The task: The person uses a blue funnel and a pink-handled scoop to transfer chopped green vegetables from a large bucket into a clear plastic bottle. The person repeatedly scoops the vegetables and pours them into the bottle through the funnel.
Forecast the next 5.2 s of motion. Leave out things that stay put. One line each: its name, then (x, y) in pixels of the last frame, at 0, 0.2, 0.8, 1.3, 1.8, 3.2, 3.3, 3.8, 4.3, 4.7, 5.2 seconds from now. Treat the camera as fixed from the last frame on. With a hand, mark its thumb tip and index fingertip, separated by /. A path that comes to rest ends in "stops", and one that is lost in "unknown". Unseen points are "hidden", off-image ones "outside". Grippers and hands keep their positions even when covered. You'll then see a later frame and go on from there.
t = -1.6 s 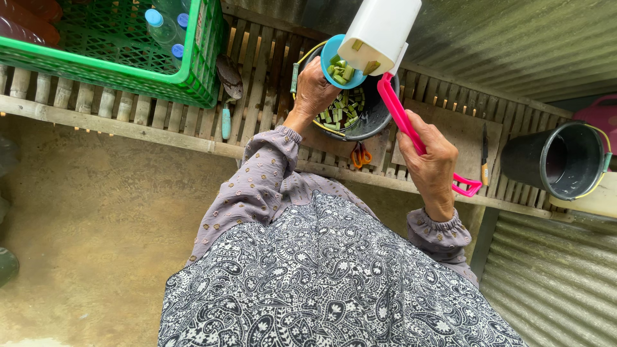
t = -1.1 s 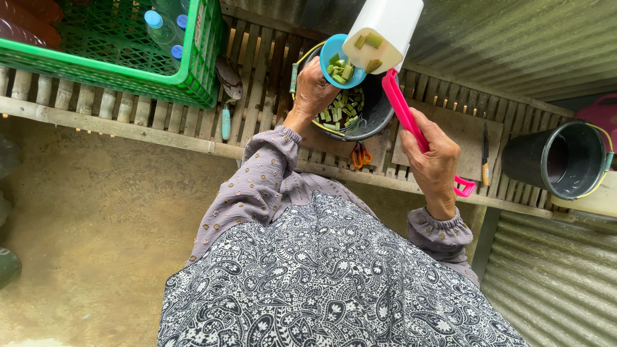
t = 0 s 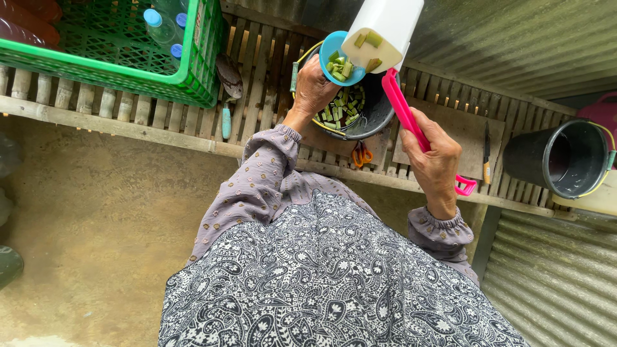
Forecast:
blue plastic funnel: (340, 60) (340, 59) (340, 60) (321, 66) (319, 71) (342, 61) stops
white scoop with pink handle: (383, 44) (386, 43) (381, 45) (374, 68) (341, 93) (388, 35) (384, 36) (378, 40) stops
left hand: (350, 73)/(342, 67) (350, 73)/(343, 66) (351, 72)/(344, 65) (332, 78)/(330, 78) (332, 86)/(327, 83) (347, 73)/(343, 64) (348, 74)/(343, 65) stops
right hand: (405, 131)/(412, 107) (405, 131)/(415, 108) (402, 131)/(412, 108) (388, 117)/(390, 103) (345, 116)/(347, 117) (409, 129)/(416, 105) (407, 128)/(414, 103) (402, 128)/(412, 103) stops

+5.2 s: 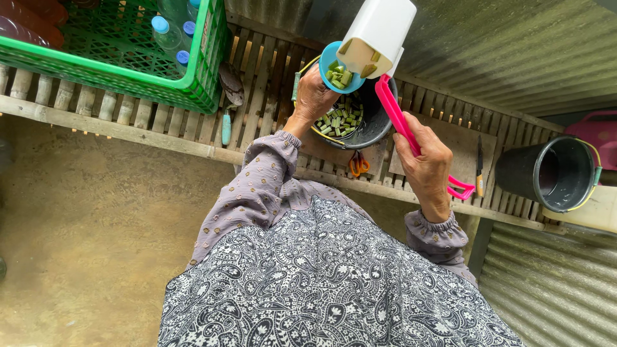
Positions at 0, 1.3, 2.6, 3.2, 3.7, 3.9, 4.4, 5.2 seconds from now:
blue plastic funnel: (339, 69) (339, 69) (338, 69) (329, 72) (319, 79) (319, 78) (334, 73) (342, 67)
white scoop with pink handle: (377, 49) (377, 51) (377, 52) (384, 70) (342, 103) (340, 103) (378, 82) (381, 50)
left hand: (349, 80)/(342, 76) (349, 78)/(342, 77) (350, 79)/(343, 75) (337, 86)/(333, 84) (333, 94)/(329, 89) (332, 95)/(328, 90) (343, 85)/(335, 75) (352, 78)/(345, 74)
right hand: (397, 136)/(406, 112) (397, 135)/(407, 113) (397, 136)/(407, 114) (395, 126)/(398, 110) (349, 127)/(352, 126) (349, 128)/(350, 128) (399, 132)/(396, 121) (407, 134)/(415, 110)

